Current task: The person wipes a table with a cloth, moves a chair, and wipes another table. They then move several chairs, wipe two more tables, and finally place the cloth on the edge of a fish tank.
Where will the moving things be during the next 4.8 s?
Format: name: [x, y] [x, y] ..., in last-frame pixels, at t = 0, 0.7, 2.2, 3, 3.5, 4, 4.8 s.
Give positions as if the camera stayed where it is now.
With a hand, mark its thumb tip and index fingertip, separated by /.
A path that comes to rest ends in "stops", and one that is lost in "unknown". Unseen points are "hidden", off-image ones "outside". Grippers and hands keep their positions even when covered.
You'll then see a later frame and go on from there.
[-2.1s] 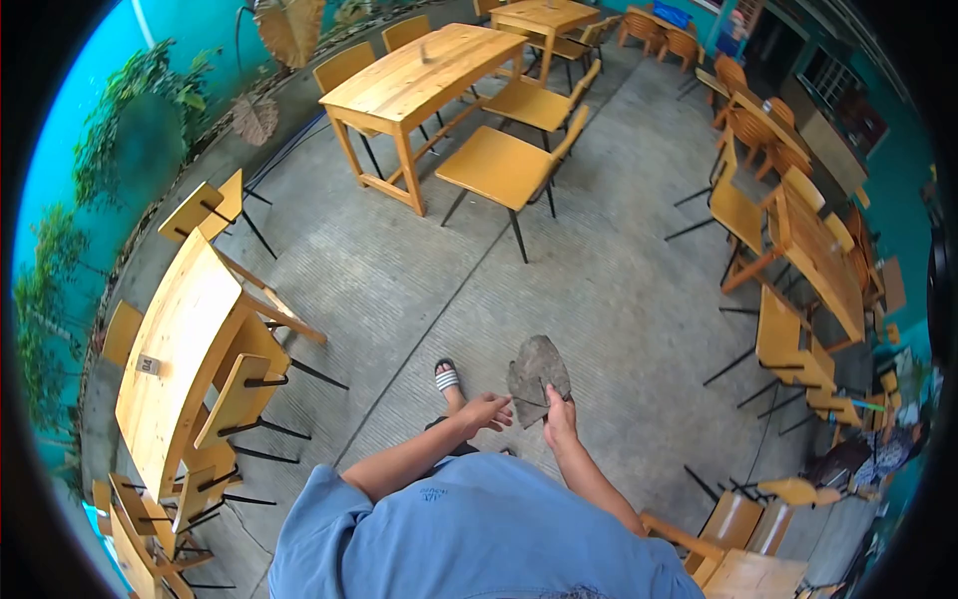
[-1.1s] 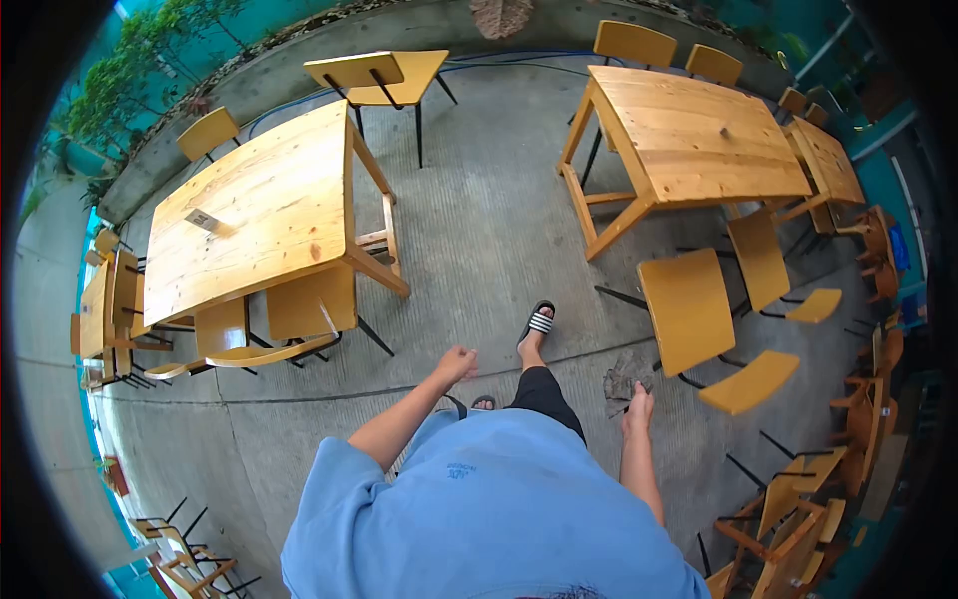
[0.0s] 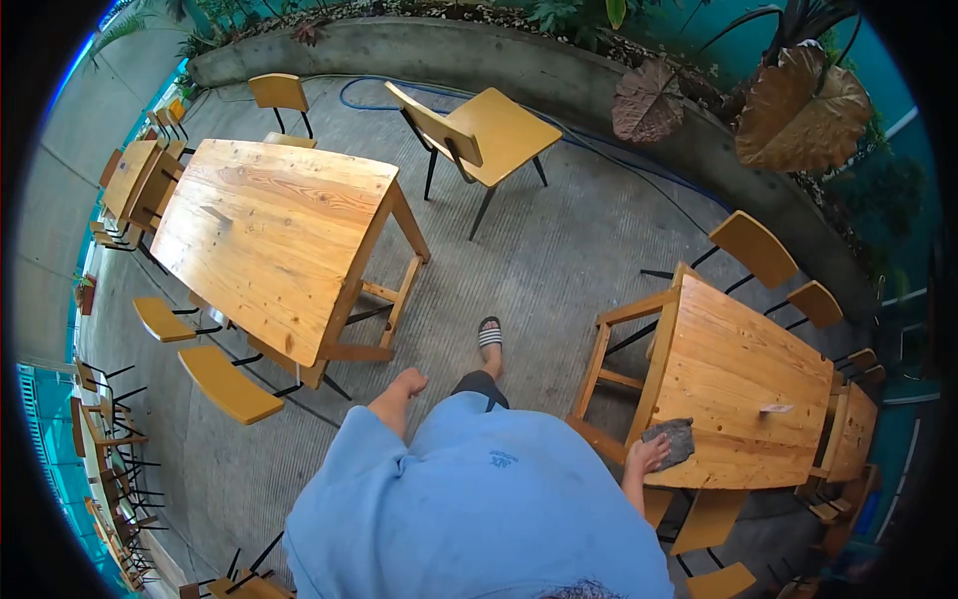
grey cloth: [669, 443] [671, 262] [576, 83] [477, 62] [474, 21] stops
yellow wooden chair with black legs: [482, 139] [482, 139] [460, 122] [430, 117] [432, 58] [435, 45] [423, 54]
left hand: [427, 372]/[418, 382] [440, 171]/[446, 186] [401, 113]/[402, 125] [383, 113]/[384, 122] [397, 32]/[399, 49] [371, 20]/[370, 26] [334, 62]/[346, 64]
right hand: [644, 441]/[666, 431] [652, 276]/[660, 256] [577, 77]/[579, 80] [473, 48]/[465, 50] [441, 16]/[435, 30] [451, 14]/[446, 17] [449, 21]/[443, 20]

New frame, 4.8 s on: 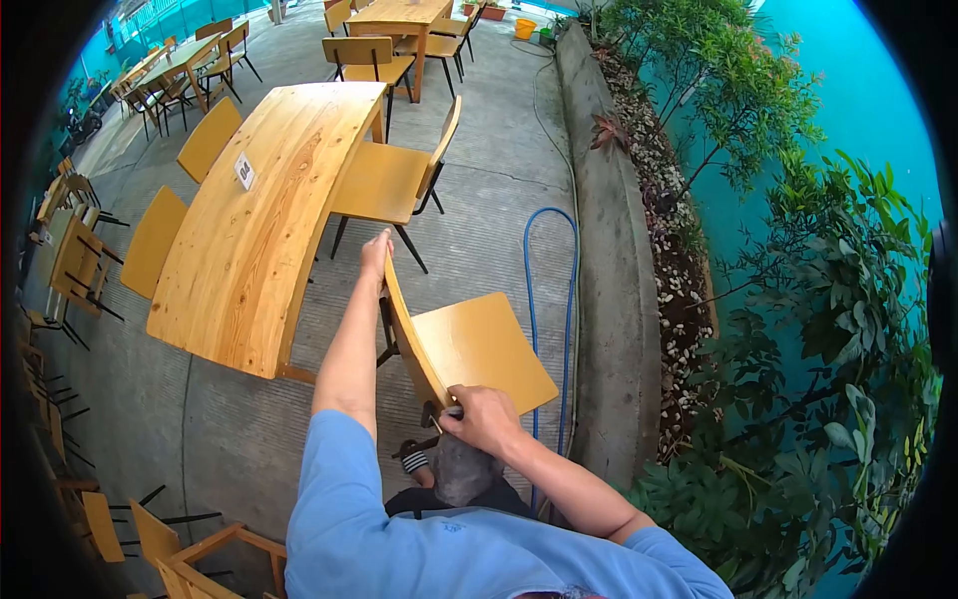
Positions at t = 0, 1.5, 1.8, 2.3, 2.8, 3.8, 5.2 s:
grey cloth: [465, 467] [531, 409] [489, 383] [485, 320] [438, 249] [416, 291] outside
yellow wooden chair with black legs: [461, 353] [382, 344] [360, 357] [364, 337] [346, 313] [341, 358] hidden
left hand: [388, 226]/[391, 246] [322, 353]/[317, 364] [314, 384]/[319, 381] [351, 397]/[365, 387] [350, 363]/[361, 351] [361, 415]/[367, 418] outside
right hand: [443, 415]/[457, 397] [506, 323]/[504, 342] [479, 326]/[490, 335] [460, 264]/[480, 257] [401, 208]/[412, 207] [374, 250]/[399, 247] [209, 537]/[207, 533]

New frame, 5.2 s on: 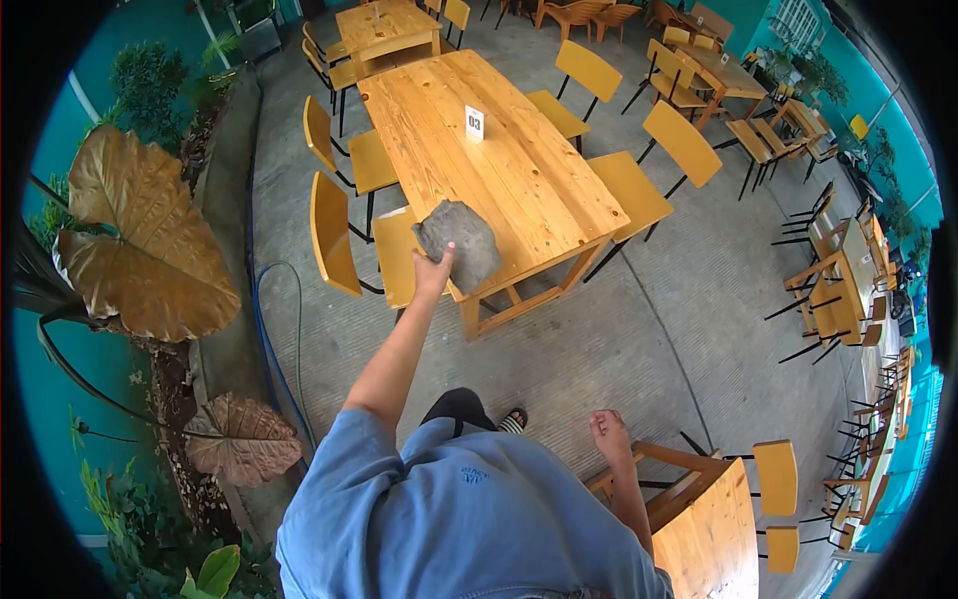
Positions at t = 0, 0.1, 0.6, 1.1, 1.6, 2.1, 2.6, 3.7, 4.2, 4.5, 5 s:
grey cloth: [460, 244] [475, 239] [517, 209] [545, 203] [509, 219] [473, 237] hidden [404, 139] [451, 228] [451, 242] [464, 244]
left hand: [452, 246]/[428, 245] [470, 246]/[430, 233] [533, 209]/[508, 187] [539, 198]/[533, 186] [396, 367]/[401, 371] [348, 345]/[352, 351] [318, 277]/[320, 283] [323, 210]/[322, 215] [322, 212]/[319, 219] [319, 212]/[303, 205] [479, 276]/[475, 244]
right hand: [591, 416]/[594, 412] [603, 404]/[605, 402] [612, 340]/[615, 338] [541, 213]/[544, 188] unknown

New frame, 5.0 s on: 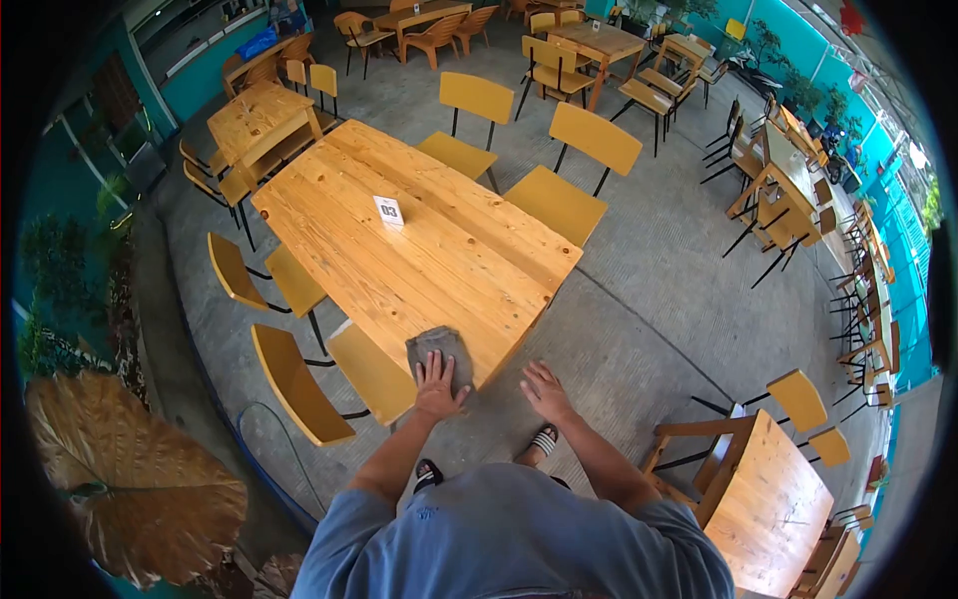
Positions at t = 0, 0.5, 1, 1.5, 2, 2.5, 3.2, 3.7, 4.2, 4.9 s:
grey cloth: [439, 358] [494, 315] [533, 242] [495, 199] [516, 212] [599, 176] [563, 144] [579, 155] [542, 104] [439, 86]
left hand: [467, 384]/[449, 353] [534, 336]/[501, 308] [567, 255]/[539, 235] [519, 199]/[499, 192] [536, 211]/[518, 205] [598, 170]/[589, 178] [565, 142]/[559, 150] [576, 150]/[572, 160] [543, 99]/[539, 109] [443, 82]/[440, 92]
right hand: [523, 382]/[528, 365] [691, 452]/[678, 461] [672, 402]/[668, 413] [703, 287]/[700, 296] [699, 255]/[699, 265] [702, 211]/[702, 222] [683, 149]/[683, 152] [612, 105]/[614, 110] [571, 84]/[569, 87] [502, 61]/[505, 62]

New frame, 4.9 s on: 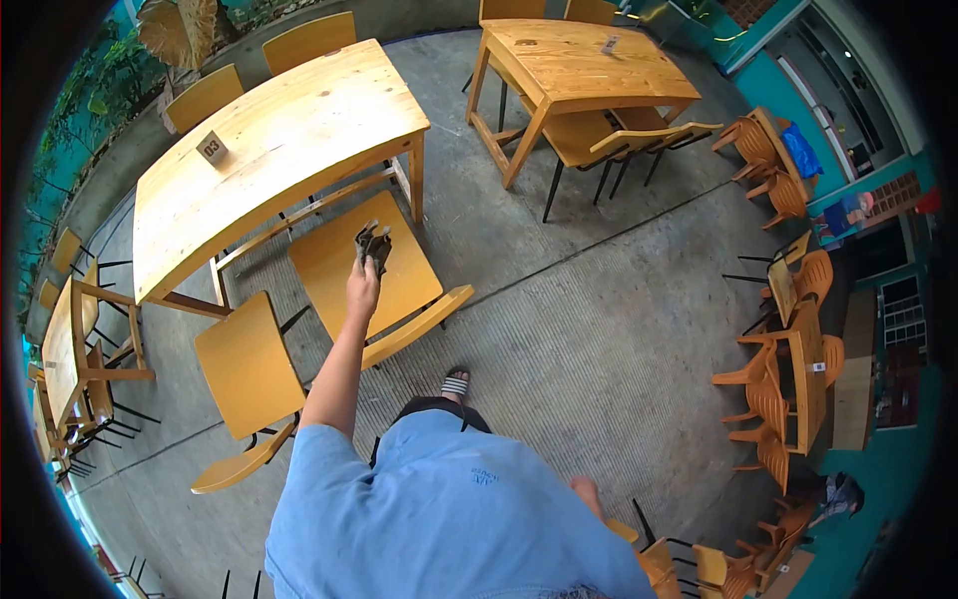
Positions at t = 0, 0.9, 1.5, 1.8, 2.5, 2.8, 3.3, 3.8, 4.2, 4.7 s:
grey cloth: [373, 249] [309, 208] [352, 104] [372, 52] [358, 50] [400, 79] [541, 82] [633, 82] [694, 108] [697, 99]
left hand: [368, 254]/[365, 250] [321, 205]/[300, 215] [378, 106]/[361, 97] [390, 57]/[380, 48] [375, 57]/[366, 48] [420, 91]/[411, 78] [543, 85]/[532, 76] [634, 84]/[628, 80] [694, 106]/[688, 105] [698, 95]/[693, 96]
right hand: [576, 471]/[572, 476] [634, 272]/[630, 276] [585, 197]/[584, 201] [527, 123]/[526, 129] [556, 162]/[555, 167] [578, 180]/[577, 185] [656, 320]/[651, 323] [644, 315]/[640, 323] [711, 284]/[707, 286] [720, 262]/[718, 266]

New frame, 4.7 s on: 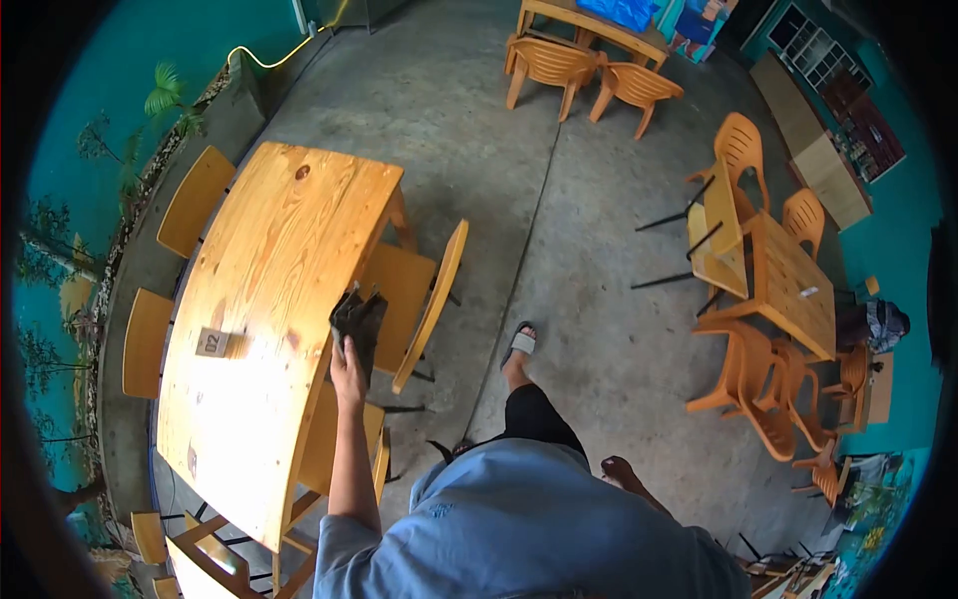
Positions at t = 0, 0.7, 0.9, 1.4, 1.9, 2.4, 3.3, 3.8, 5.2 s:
grey cloth: [356, 329] [503, 125] [527, 106] [496, 50] [441, 14] [420, 2] outside outside outside
left hand: [347, 336]/[348, 325] [477, 114]/[484, 125] [501, 95]/[515, 109] [475, 49]/[469, 59] [432, 11]/[425, 17] outside/[407, 5] outside outside outside
right hand: [601, 465]/[601, 464] [557, 135]/[553, 141] [547, 97]/[543, 106] [515, 38]/[514, 44] [455, 7]/[459, 16] outside outside outside outside

